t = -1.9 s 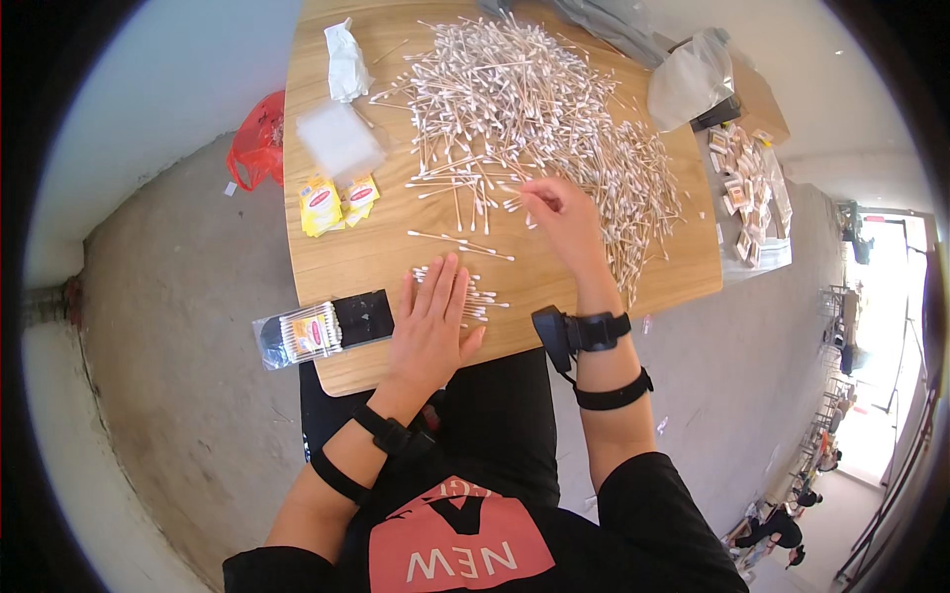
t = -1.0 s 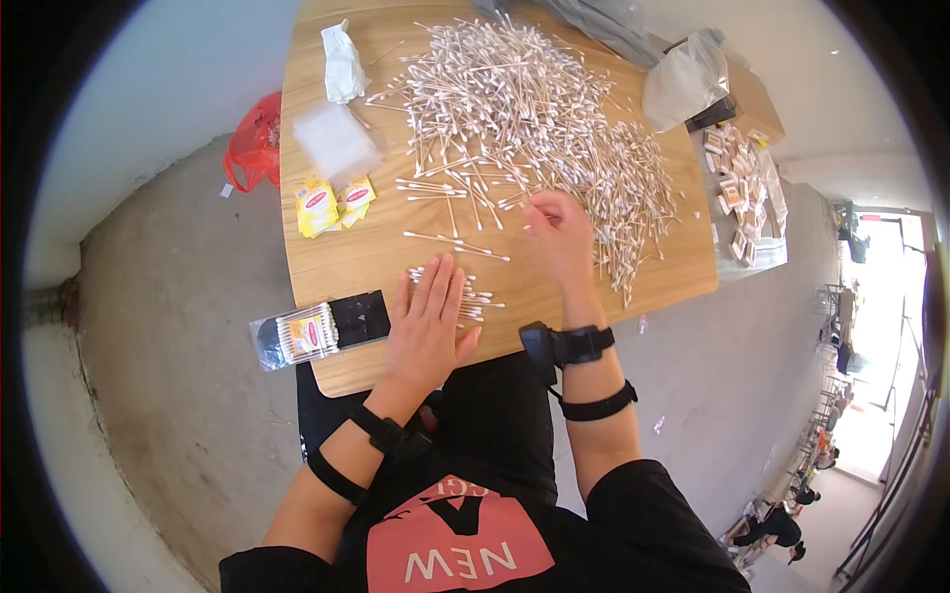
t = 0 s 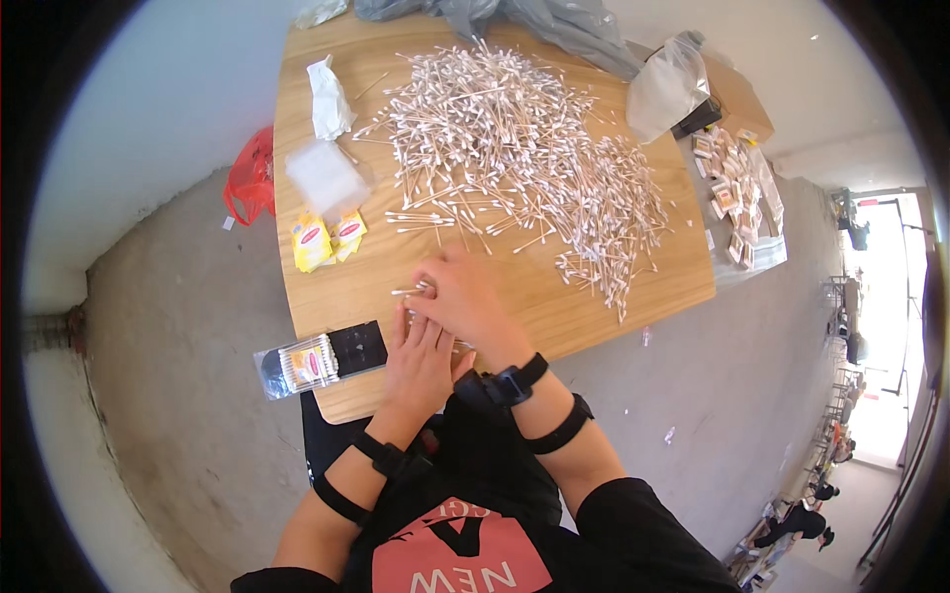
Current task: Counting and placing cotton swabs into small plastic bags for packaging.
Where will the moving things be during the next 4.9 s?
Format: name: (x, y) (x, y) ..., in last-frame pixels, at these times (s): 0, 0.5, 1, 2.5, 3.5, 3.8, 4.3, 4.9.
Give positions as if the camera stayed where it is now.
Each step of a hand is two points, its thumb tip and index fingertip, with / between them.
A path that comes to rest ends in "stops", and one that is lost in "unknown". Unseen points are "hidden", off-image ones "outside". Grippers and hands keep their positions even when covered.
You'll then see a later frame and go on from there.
left hand: (466, 356)/(453, 308) (469, 353)/(455, 302) (468, 352)/(451, 297) (466, 380)/(450, 301) (468, 368)/(434, 284) (472, 377)/(437, 297) (471, 363)/(432, 285) unknown
right hand: (415, 293)/(424, 283) (471, 251)/(471, 240) (472, 281)/(467, 263) (512, 287)/(498, 282) (530, 288)/(513, 259) (502, 287)/(475, 261) (534, 293)/(506, 264) (528, 292)/(501, 264)

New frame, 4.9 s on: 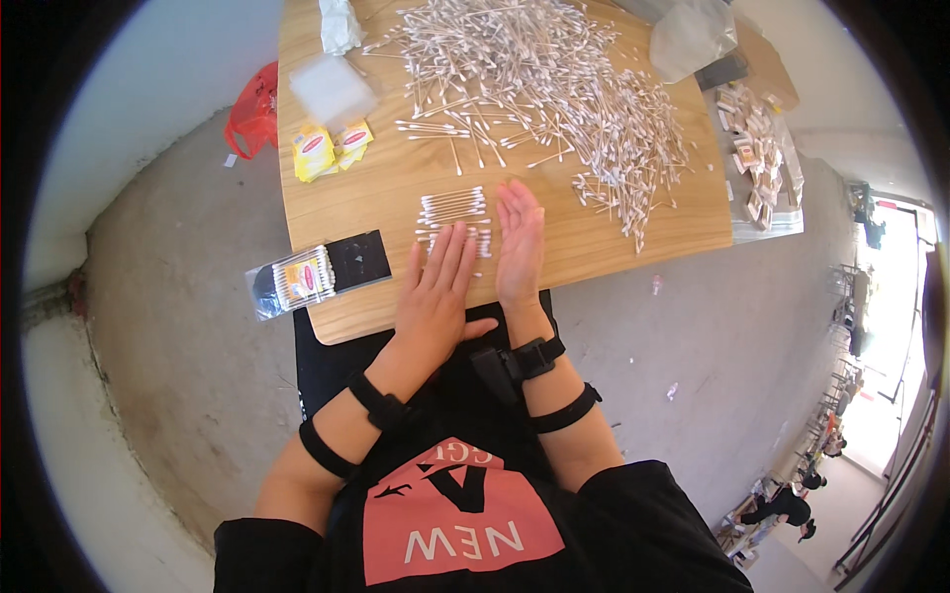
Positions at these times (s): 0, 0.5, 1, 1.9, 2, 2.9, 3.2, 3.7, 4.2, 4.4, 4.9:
right hand: (542, 209)/(514, 181) (545, 200)/(519, 173) (498, 193)/(481, 167) (508, 181)/(485, 156) (512, 183)/(488, 158) (481, 221)/(478, 205) (466, 224)/(462, 217) (462, 219)/(461, 212) (474, 213)/(474, 204) (473, 215)/(475, 203) (470, 217)/(468, 210)

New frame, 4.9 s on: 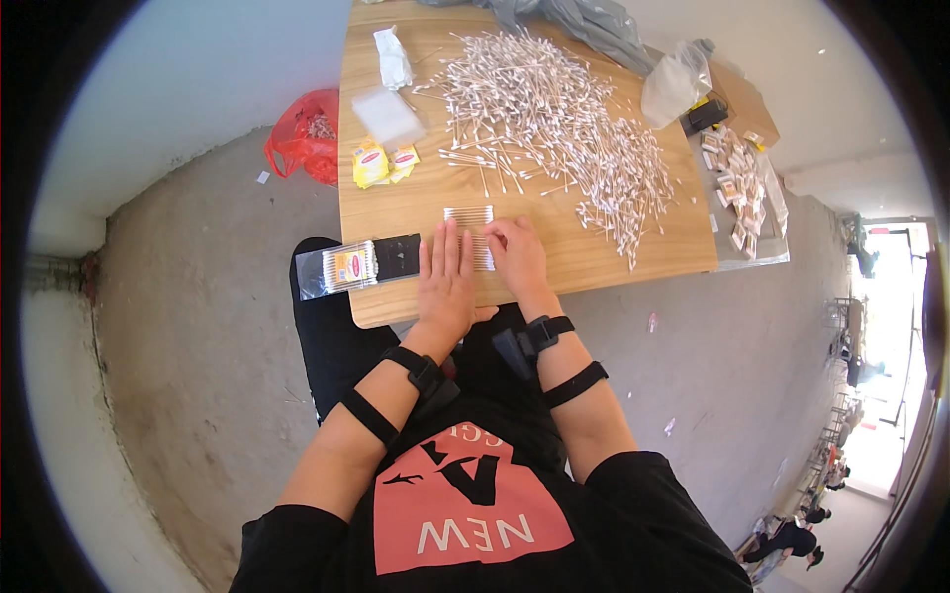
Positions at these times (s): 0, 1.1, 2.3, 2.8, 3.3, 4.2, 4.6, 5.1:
row of cotton swabs: (471, 240) (398, 256) (390, 264) (368, 267) hidden hidden hidden hidden
small bunch of cotton swabs: (469, 159) (469, 159) (469, 159) (469, 159) (469, 159) (475, 172) (480, 199) (487, 208)
left hand: (492, 311)/(464, 232) (425, 297)/(393, 237) (326, 252)/(335, 256) (323, 251)/(332, 255) (321, 253)/(328, 257) (493, 275)/(474, 214) (492, 274)/(465, 199) (490, 271)/(464, 200)
right hand: (491, 235)/(490, 230) (426, 221)/(427, 203) (406, 223)/(401, 201) (387, 224)/(385, 202) (367, 238)/(369, 220) (501, 200)/(507, 194) (506, 222)/(508, 215) (531, 228)/(533, 225)

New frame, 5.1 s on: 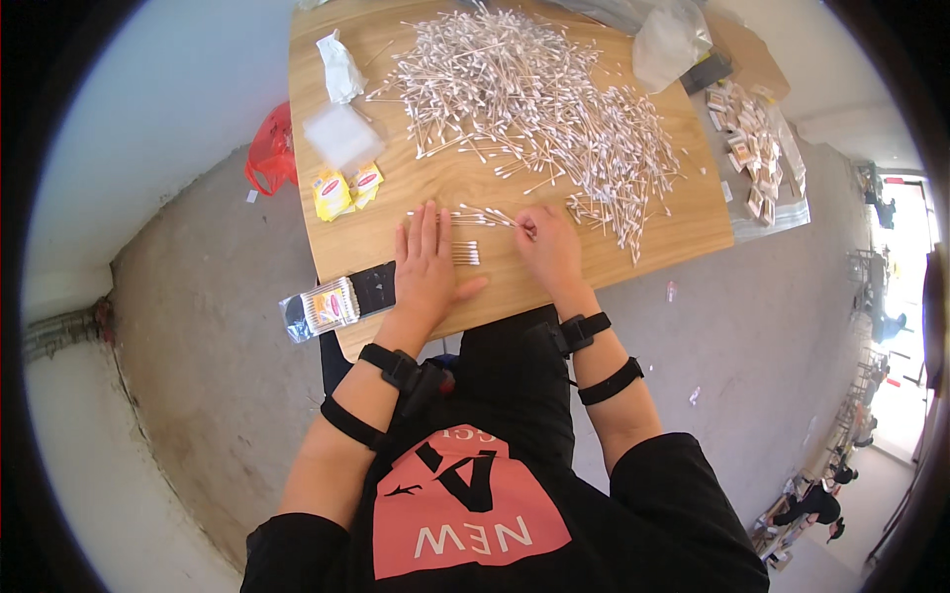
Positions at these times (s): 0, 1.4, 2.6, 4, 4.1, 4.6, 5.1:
small bunch of cotton swabs: (468, 216) (470, 224) (456, 242) (449, 251) stops
left hand: (481, 280)/(442, 210) (494, 281)/(459, 202) (474, 292)/(441, 218) (477, 312)/(444, 230) (479, 311)/(440, 231) (483, 314)/(443, 235) (487, 312)/(445, 233)
right hand: (521, 228)/(522, 225) (508, 216)/(506, 207) (498, 214)/(487, 196) (483, 218)/(471, 198) (487, 217)/(472, 198) (461, 223)/(466, 214) (479, 200)/(482, 196)

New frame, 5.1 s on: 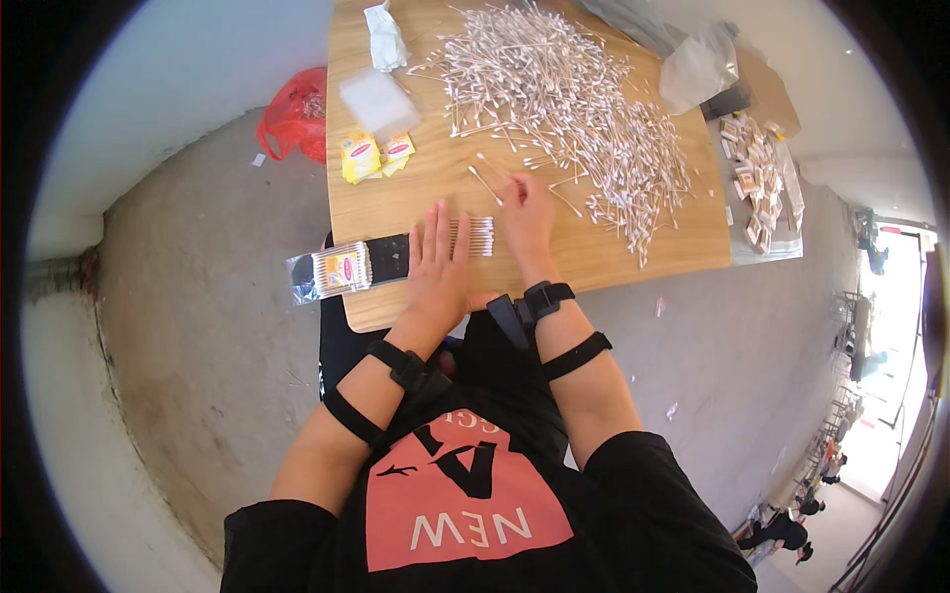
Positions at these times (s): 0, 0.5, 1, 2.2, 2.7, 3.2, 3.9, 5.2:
small clear plastic bag with yellow label: (331, 271) (331, 271) (331, 271) (347, 267) (350, 266) (356, 266) (347, 272) (249, 288)
small bunch of cotton swabs: (468, 236) (424, 247) (395, 257) (381, 261) (381, 259) hidden hidden hidden
left hand: (494, 298)/(464, 214) (451, 289)/(422, 222) (427, 288)/(393, 231) (318, 246)/(329, 252) (317, 245)/(327, 249) (323, 246)/(335, 250) (315, 254)/(331, 255) (249, 279)/(254, 259)
right hand: (499, 187)/(502, 184) (457, 216)/(446, 198) (425, 209)/(433, 180) (397, 217)/(388, 191) (413, 219)/(418, 197) (381, 234)/(379, 216) (354, 240)/(358, 215) (260, 278)/(247, 250)

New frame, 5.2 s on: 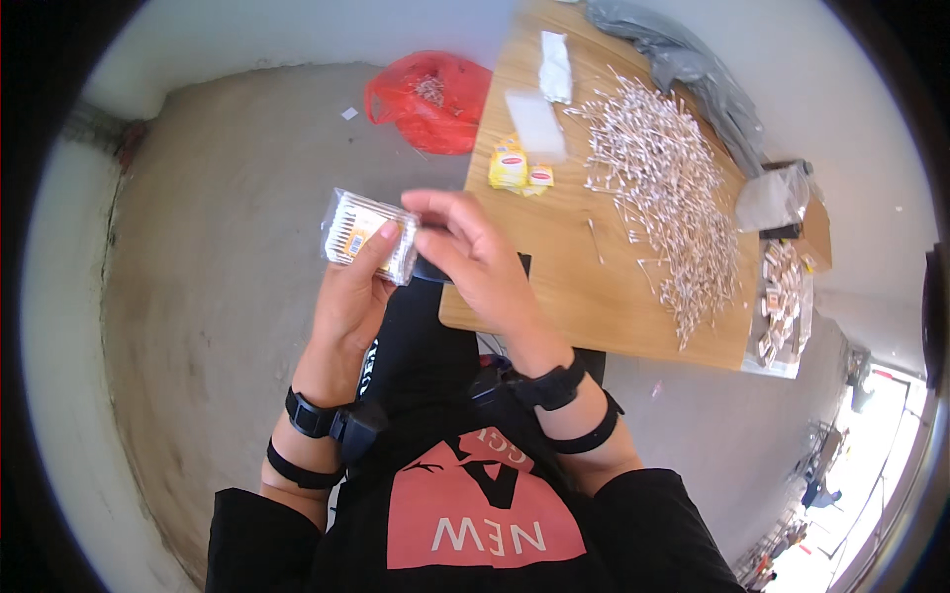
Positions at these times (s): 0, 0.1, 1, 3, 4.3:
small clear plastic bag with yellow label: (370, 236) (405, 249) (526, 283) (542, 298) (554, 302)
left hand: (384, 227)/(389, 210) (412, 237)/(422, 222) (539, 272)/(541, 264) (527, 289)/(527, 281) (544, 302)/(543, 291)
right hand: (418, 234)/(409, 200) (447, 261)/(439, 231) (570, 295)/(575, 281) (564, 302)/(565, 295) (564, 306)/(567, 301)

